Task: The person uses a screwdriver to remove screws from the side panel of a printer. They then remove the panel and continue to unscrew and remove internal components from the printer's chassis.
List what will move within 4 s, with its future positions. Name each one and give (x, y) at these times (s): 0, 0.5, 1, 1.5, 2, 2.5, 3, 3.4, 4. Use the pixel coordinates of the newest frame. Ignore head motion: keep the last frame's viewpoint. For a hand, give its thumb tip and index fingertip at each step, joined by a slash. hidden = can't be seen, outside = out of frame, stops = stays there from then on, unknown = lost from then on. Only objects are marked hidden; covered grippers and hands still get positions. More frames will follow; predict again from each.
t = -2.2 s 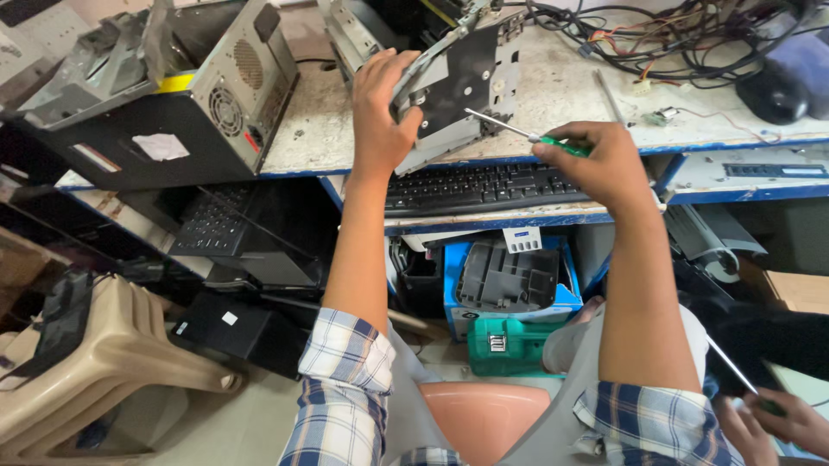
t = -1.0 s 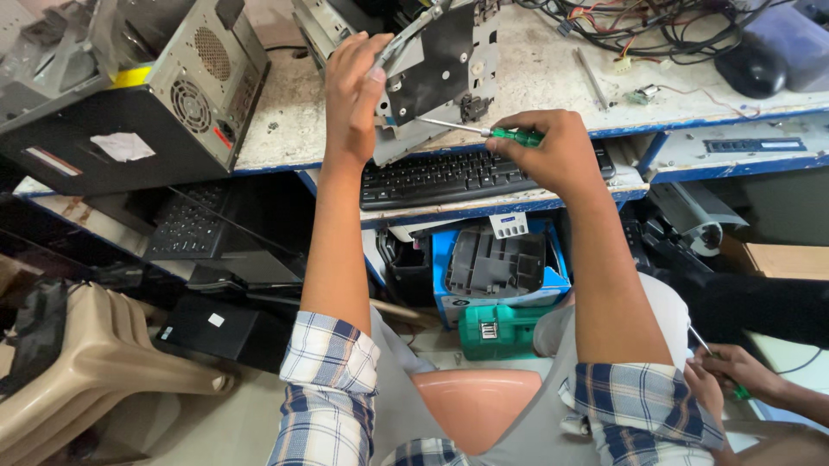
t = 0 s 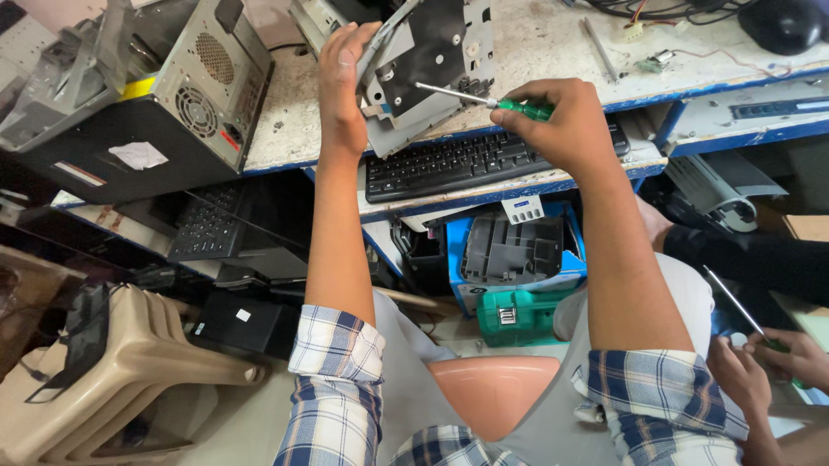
green-handled screwdriver: (500, 104) (561, 37) (602, 28) (594, 30) (543, 76) (520, 84) (524, 83) (522, 77) (538, 76)
left hand: (343, 59)/(377, 30) (337, 56)/(369, 28) (341, 62)/(374, 22) (270, 149)/(261, 141) (281, 134)/(276, 136) (352, 5)/(361, 10) (399, 16)/(404, 18) (430, 31)/(420, 11) (444, 50)/(437, 30)
right hand: (497, 119)/(509, 104) (561, 46)/(556, 61) (605, 26)/(592, 55) (593, 39)/(587, 57) (535, 84)/(543, 88) (515, 95)/(526, 91) (515, 96)/(524, 86) (517, 92)/(528, 77) (531, 95)/(544, 70)

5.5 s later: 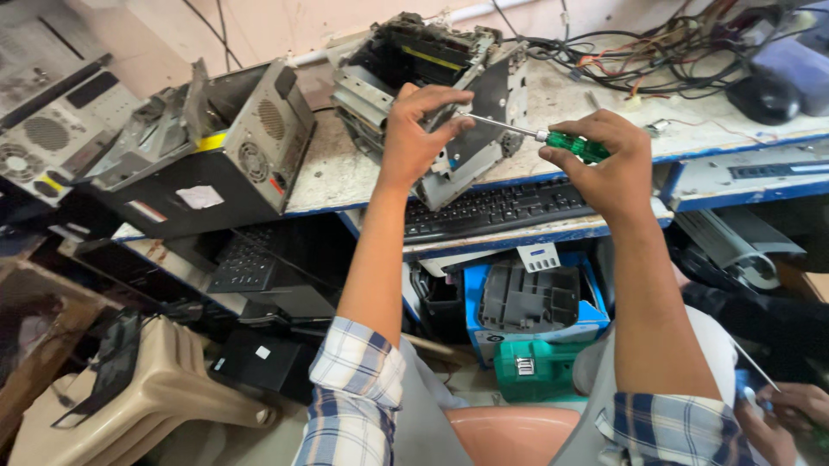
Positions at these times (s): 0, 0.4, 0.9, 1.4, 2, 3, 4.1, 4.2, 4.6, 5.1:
green-handled screwdriver: (549, 137) (538, 141) (524, 138) (513, 142) (507, 122) (504, 126) (514, 139) (517, 137) (511, 140) (499, 137)
grey metal printer chassis: (434, 96) (437, 100) (438, 97) (441, 98) (436, 98) (437, 100) (437, 101) (437, 98) (437, 99) (429, 114)
left hand: (477, 126)/(471, 95) (484, 134)/(465, 87) (478, 129)/(468, 105) (478, 129)/(467, 106) (475, 123)/(471, 102) (474, 125)/(454, 94) (460, 125)/(453, 91) (463, 126)/(449, 89) (482, 132)/(470, 110) (467, 126)/(463, 114)
right hand: (544, 154)/(556, 130) (535, 154)/(550, 133) (517, 152)/(532, 131) (506, 155)/(518, 138) (531, 139)/(534, 121) (530, 146)/(526, 138) (538, 127)/(551, 129) (533, 140)/(559, 134) (510, 146)/(546, 153) (531, 165)/(532, 145)

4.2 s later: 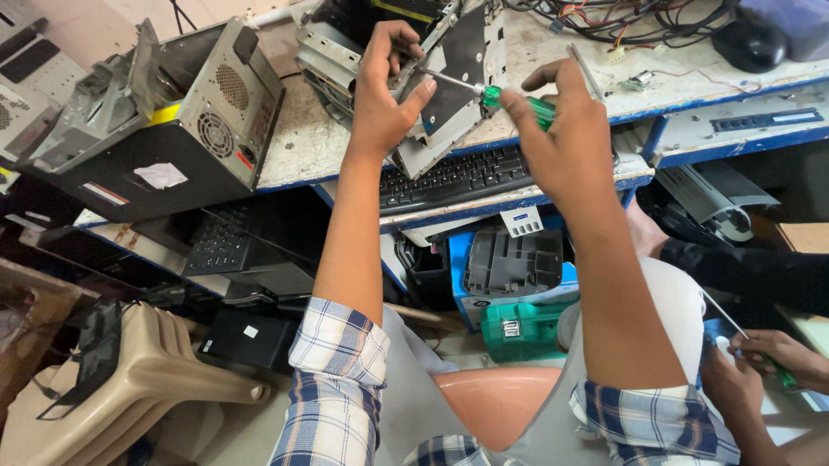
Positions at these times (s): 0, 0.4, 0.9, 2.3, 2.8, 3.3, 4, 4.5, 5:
green-handled screwdriver: (490, 96) (483, 99) (469, 96) (474, 105) (468, 109) (466, 123) (476, 108) (467, 113) (468, 114)
grey metal printer chassis: (404, 57) (404, 58) (392, 77) (381, 66) stops
left hand: (433, 87)/(414, 44) (453, 92)/(439, 68) (437, 86)/(431, 73) (432, 84)/(430, 77) (431, 80)/(430, 74) (428, 79)/(427, 81) (427, 80)/(424, 82) (425, 72)/(423, 71) (427, 75)/(425, 74)
right hand: (507, 97)/(535, 90) (482, 106)/(521, 111) (505, 125)/(504, 103) (501, 128)/(540, 107) (505, 132)/(518, 116) (490, 155)/(510, 133) (498, 131)/(531, 132) (496, 142)/(511, 120) (501, 146)/(538, 119)

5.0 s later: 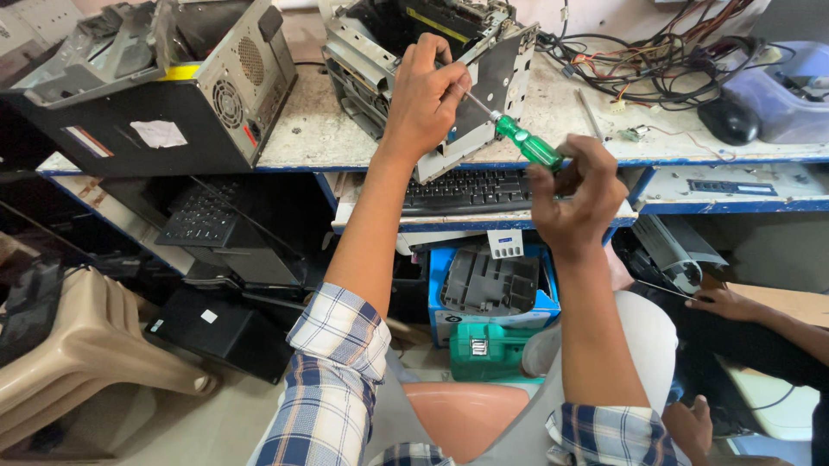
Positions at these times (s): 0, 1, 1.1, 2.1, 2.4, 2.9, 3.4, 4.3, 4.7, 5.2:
green-handled screwdriver: (506, 127) (506, 126) (506, 126) (509, 124) (505, 128) (507, 119) (502, 122) (508, 113) (508, 113) (529, 117)
left hand: (465, 84)/(463, 83) (463, 80)/(460, 81) (463, 80)/(459, 84) (471, 91)/(470, 93) (472, 92)/(467, 92) (467, 87)/(462, 86) (467, 87)/(459, 88) (471, 79)/(463, 81) (472, 79)/(466, 77) (456, 68)/(455, 49)
right hand: (532, 162)/(571, 143) (526, 159)/(563, 157) (515, 171)/(563, 149) (522, 149)/(561, 169) (527, 156)/(551, 150) (537, 141)/(555, 137) (535, 151)/(553, 139) (536, 131)/(560, 130) (539, 133)/(558, 126) (567, 131)/(583, 123)

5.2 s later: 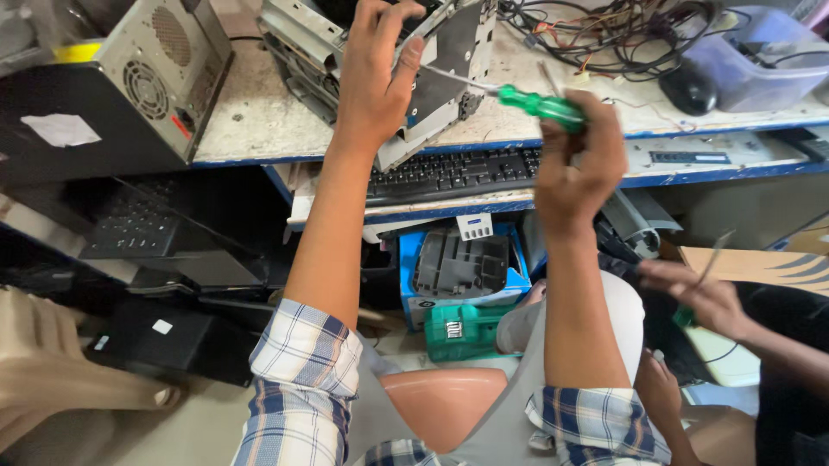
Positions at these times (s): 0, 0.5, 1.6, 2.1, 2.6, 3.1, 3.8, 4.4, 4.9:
green-handled screwdriver: (510, 96) (615, 94) (579, 102) (579, 103) (584, 104) (584, 93) (584, 100) stops
grey metal printer chassis: (382, 49) (374, 53) (368, 41) (367, 44) (374, 42) (381, 43) (400, 24) (368, 54) (396, 59)
left hand: (421, 37)/(419, 14) (428, 54)/(416, 16) (421, 57)/(413, 20) (421, 57)/(415, 19) (395, 27)/(410, 5) (378, 54)/(391, 40) (387, 53)/(399, 48) (437, 86)/(436, 60) (450, 75)/(403, 6)
right hand: (550, 109)/(568, 99) (625, 103)/(650, 97) (574, 118)/(594, 112) (571, 121)/(592, 115) (575, 120)/(599, 107) (554, 105)/(581, 95) (393, 162)/(425, 167) (431, 169)/(454, 169) (483, 137)/(505, 137)

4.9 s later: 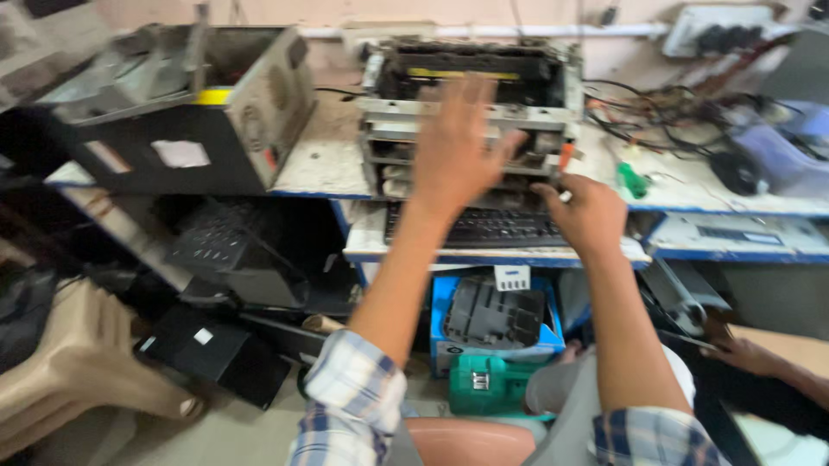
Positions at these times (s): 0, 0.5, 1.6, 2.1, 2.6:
green-handled screwdriver: (626, 172) (633, 176) (682, 37) (665, 22) (661, 25)
grey metal printer chassis: (469, 119) (470, 123) (453, 126) stops
left hand: (517, 137)/(485, 81) (492, 137)/(457, 103) (484, 140)/(447, 105) stops
right hand: (535, 191)/(554, 194) (623, 168)/(644, 170) outside outside outside

